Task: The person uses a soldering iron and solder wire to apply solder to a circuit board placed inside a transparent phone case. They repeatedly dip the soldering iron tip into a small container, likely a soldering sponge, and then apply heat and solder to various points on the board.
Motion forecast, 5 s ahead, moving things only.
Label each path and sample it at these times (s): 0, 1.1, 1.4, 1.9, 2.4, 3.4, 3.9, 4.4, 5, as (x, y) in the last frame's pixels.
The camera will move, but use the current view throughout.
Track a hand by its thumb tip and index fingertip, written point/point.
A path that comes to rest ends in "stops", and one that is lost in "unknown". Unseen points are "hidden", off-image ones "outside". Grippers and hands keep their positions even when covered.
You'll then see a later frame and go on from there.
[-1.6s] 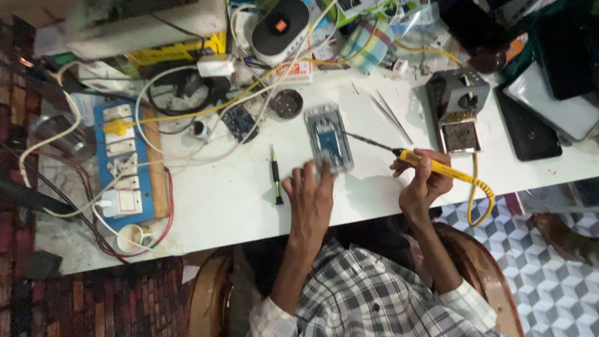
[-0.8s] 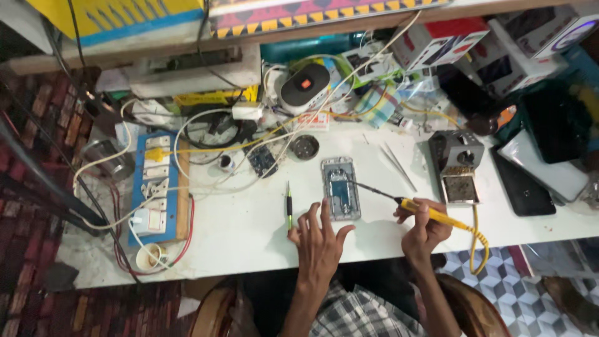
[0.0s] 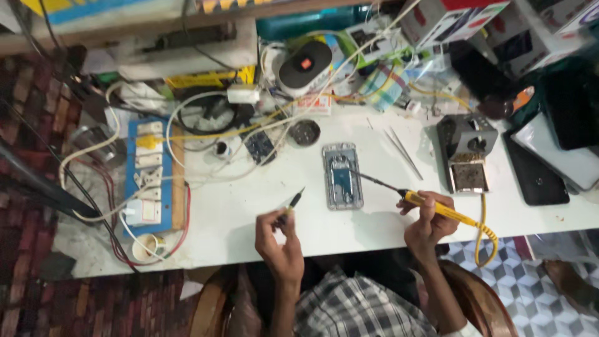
yellow soldering iron: (420, 200) (430, 194) (425, 194) (425, 195) (440, 198) (434, 195) (432, 194) (444, 192) (446, 196)
black and green screwdriver: (291, 205) (303, 136) (302, 138) (308, 145) (331, 164) (300, 162) (306, 165) (312, 160) hidden
left hand: (291, 214)/(283, 213) (306, 136)/(314, 127) (309, 139)/(307, 116) (304, 140)/(299, 114) (329, 158)/(336, 136) (280, 158)/(286, 143) (288, 161)/(294, 146) (308, 156)/(316, 143) (346, 178)/(338, 158)
right hand: (430, 199)/(424, 193) (444, 192)/(433, 188) (440, 191)/(427, 187) (438, 192)/(426, 188) (457, 192)/(440, 192) (450, 187)/(434, 191) (447, 185)/(432, 189) (462, 187)/(443, 187) (467, 193)/(448, 193)

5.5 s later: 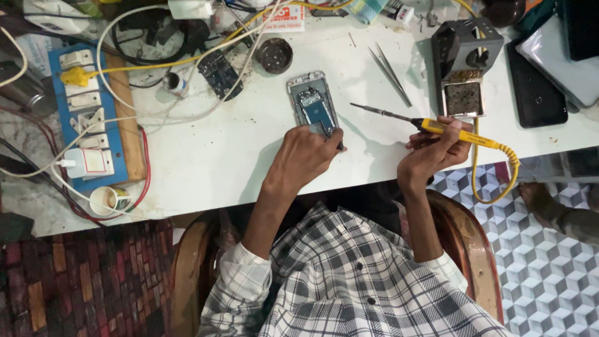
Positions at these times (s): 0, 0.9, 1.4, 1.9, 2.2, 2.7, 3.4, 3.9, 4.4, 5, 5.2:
yellow soldering iron: (438, 128) (424, 123) (419, 124) (419, 124) (426, 124) stops
black and green screwdriver: hidden (275, 87) (280, 79) (286, 77) (284, 81) (285, 81) (293, 75) (291, 74) (287, 73) (286, 77) (280, 78)
left hand: (341, 146)/(335, 134) (282, 86)/(244, 62) (277, 71)/(254, 39) (281, 66)/(260, 34) (280, 76)/(253, 41) (284, 75)/(255, 42) (294, 75)/(281, 39) (290, 72)/(271, 38) (286, 69)/(264, 34) (286, 76)/(261, 41) (281, 76)/(250, 45)
right hand: (461, 126)/(443, 124) (444, 114)/(424, 119) (436, 113)/(421, 119) (438, 112)/(421, 118) (447, 113)/(429, 120) (442, 111)/(426, 119) (448, 115)/(427, 114) (451, 121)/(430, 118) stops

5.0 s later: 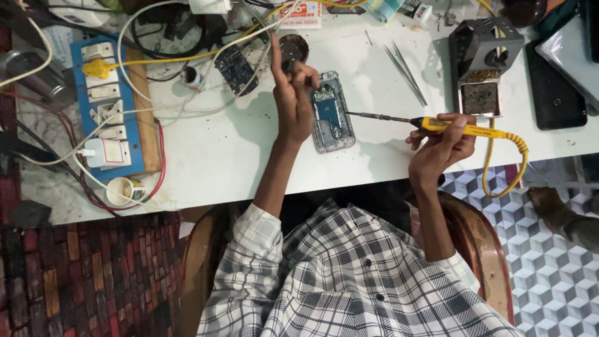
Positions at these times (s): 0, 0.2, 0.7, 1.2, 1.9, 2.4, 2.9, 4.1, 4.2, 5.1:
left hand: (298, 74)/(275, 39) (293, 73)/(263, 41) (298, 74)/(277, 39) (295, 75)/(267, 41) (300, 79)/(275, 41) (301, 79)/(279, 43) (302, 84)/(283, 48) (302, 78)/(285, 43) (304, 77)/(286, 44) (292, 79)/(272, 44)
right hand: (464, 122)/(443, 120) (464, 121)/(443, 120) (463, 119)/(443, 118) (464, 118)/(444, 114) (467, 121)/(446, 117) (473, 119)/(450, 117) (472, 123)/(451, 123) (472, 118)/(449, 117) stops

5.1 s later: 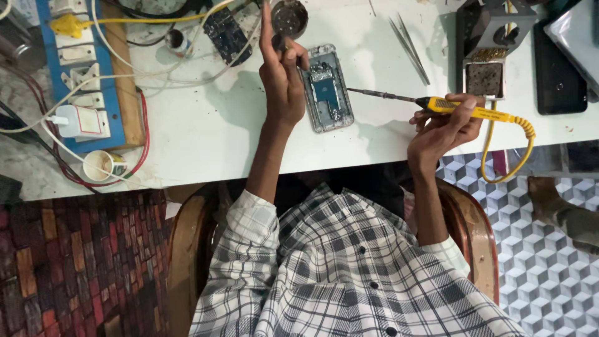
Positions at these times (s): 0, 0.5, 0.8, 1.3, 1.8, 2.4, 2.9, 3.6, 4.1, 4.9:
yellow soldering iron: (446, 107) (447, 108) (448, 108) (448, 102) (447, 81) (452, 80) (454, 86) (463, 84) (458, 86) (459, 90)
black and green screwdriver: (288, 51) (294, 54) (293, 55) (294, 53) (277, 60) (284, 60) (300, 45) (292, 58) (283, 72) (293, 67)
left hand: (287, 53)/(267, 12) (295, 56)/(275, 15) (293, 56)/(274, 16) (298, 58)/(277, 16) (278, 57)/(252, 24) (275, 51)/(247, 24) (291, 30)/outside (301, 53)/(251, 25) (287, 67)/(264, 54) (299, 63)/(278, 48)
right hand: (474, 104)/(452, 102) (478, 104)/(454, 101) (475, 103)/(452, 102) (478, 101)/(452, 96) (476, 82)/(450, 74) (482, 79)/(454, 74) (481, 89)/(455, 80) (487, 87)/(465, 78) (484, 88)/(464, 81) (487, 93)/(468, 85)

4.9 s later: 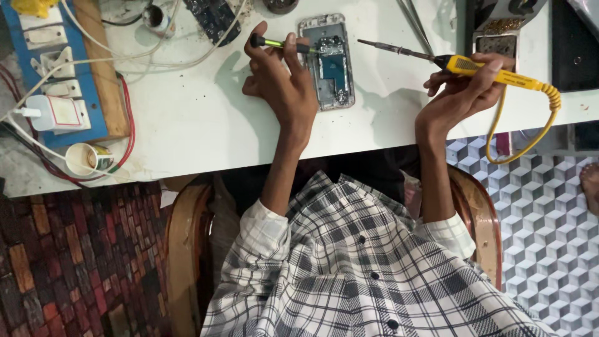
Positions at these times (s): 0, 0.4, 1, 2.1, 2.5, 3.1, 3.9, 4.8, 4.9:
yellow soldering iron: (466, 67) (463, 69) (450, 66) (444, 70) (462, 66) (483, 83) (484, 75) (445, 81) (443, 82)
black and green screwdriver: (288, 46) (281, 48) (282, 36) (303, 31) stops
left hand: (295, 41)/(271, 24) (282, 41)/(259, 22) (288, 31)/(282, 10) (313, 29)/outside (314, 35)/(300, 5) (308, 31)/(294, 4) stops
right hand: (497, 69)/(476, 61) (495, 70)/(475, 62) (479, 62)/(458, 61) (465, 65)/(454, 64) (493, 73)/(458, 59) (481, 72)/(492, 75) (516, 73)/(471, 67) (452, 65)/(436, 73) (449, 67)/(432, 73)

